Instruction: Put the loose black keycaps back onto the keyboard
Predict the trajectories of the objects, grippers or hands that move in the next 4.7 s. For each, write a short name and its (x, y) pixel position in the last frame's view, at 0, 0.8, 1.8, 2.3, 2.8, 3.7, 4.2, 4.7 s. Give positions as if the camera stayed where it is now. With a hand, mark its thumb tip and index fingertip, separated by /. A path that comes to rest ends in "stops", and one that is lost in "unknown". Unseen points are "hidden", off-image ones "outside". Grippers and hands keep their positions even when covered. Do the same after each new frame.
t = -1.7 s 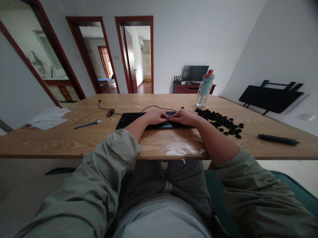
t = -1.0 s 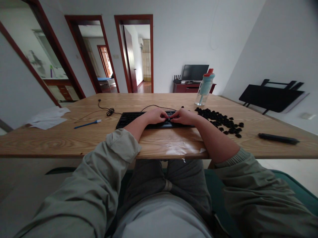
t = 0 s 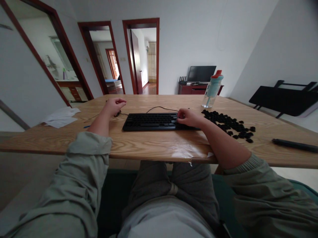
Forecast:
left hand: (125, 104)/(126, 103) (142, 112)/(143, 110) (131, 122)/(130, 121) (129, 122)/(129, 121) (130, 124)/(131, 123) stops

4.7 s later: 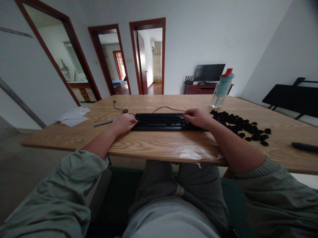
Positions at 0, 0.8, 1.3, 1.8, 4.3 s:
left hand: (136, 123)/(137, 124) (136, 123)/(136, 125) (135, 124)/(140, 124) (134, 124)/(139, 124) (149, 108)/(152, 108)

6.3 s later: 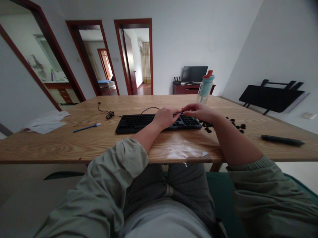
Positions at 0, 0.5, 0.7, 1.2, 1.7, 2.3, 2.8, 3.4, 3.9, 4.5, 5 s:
long black keycap: (181, 112) (192, 117) (215, 125) (222, 140) (215, 144) (219, 142) (226, 135) stops
left hand: (180, 115)/(181, 112) (173, 113)/(174, 112) (171, 112)/(172, 112) (164, 109)/(165, 108) (114, 109)/(116, 109) (116, 114)/(118, 114) (118, 114)/(118, 114) (119, 114)/(119, 115) (121, 115)/(121, 115) (129, 109)/(129, 109) (130, 109)/(131, 108)
right hand: (183, 114)/(182, 113) (190, 120)/(191, 117) (208, 131)/(212, 129) (225, 143)/(226, 142) (220, 148)/(222, 149) (222, 144)/(218, 142) (235, 128)/(231, 126) (235, 137)/(232, 133) (219, 123)/(213, 121) (208, 113)/(209, 113) unknown

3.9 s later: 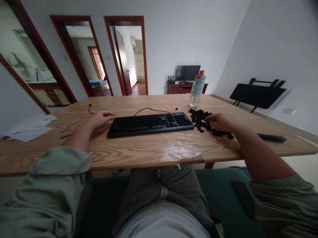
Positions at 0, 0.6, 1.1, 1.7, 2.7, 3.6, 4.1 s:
wide black keycap: hidden hidden hidden (156, 113) (164, 114) (168, 113) (166, 116)
left hand: (114, 117)/(114, 117) (122, 111)/(122, 111) (122, 111)/(123, 109) (162, 117)/(160, 109) (163, 120)/(162, 113) (169, 118)/(167, 111) (170, 121)/(169, 115)
right hand: (211, 122)/(205, 121) (201, 112)/(202, 113) unknown

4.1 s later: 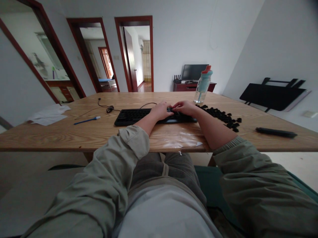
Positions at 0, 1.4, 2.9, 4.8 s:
left hand: (173, 113)/(173, 108) (167, 113)/(172, 111) (166, 113)/(173, 113) (177, 116)/(176, 115)
right hand: (172, 111)/(173, 109) (175, 113)/(174, 112) (174, 113)/(173, 113) (181, 106)/(179, 107)

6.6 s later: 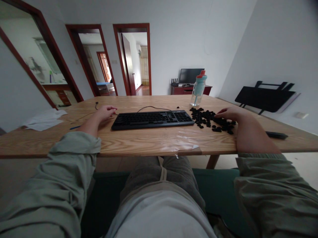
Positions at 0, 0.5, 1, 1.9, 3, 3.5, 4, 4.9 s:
right hand: (216, 116)/(218, 117) (218, 115)/(220, 117) (219, 112)/(219, 111) (212, 115)/(211, 114) (215, 109)/(216, 109) unknown

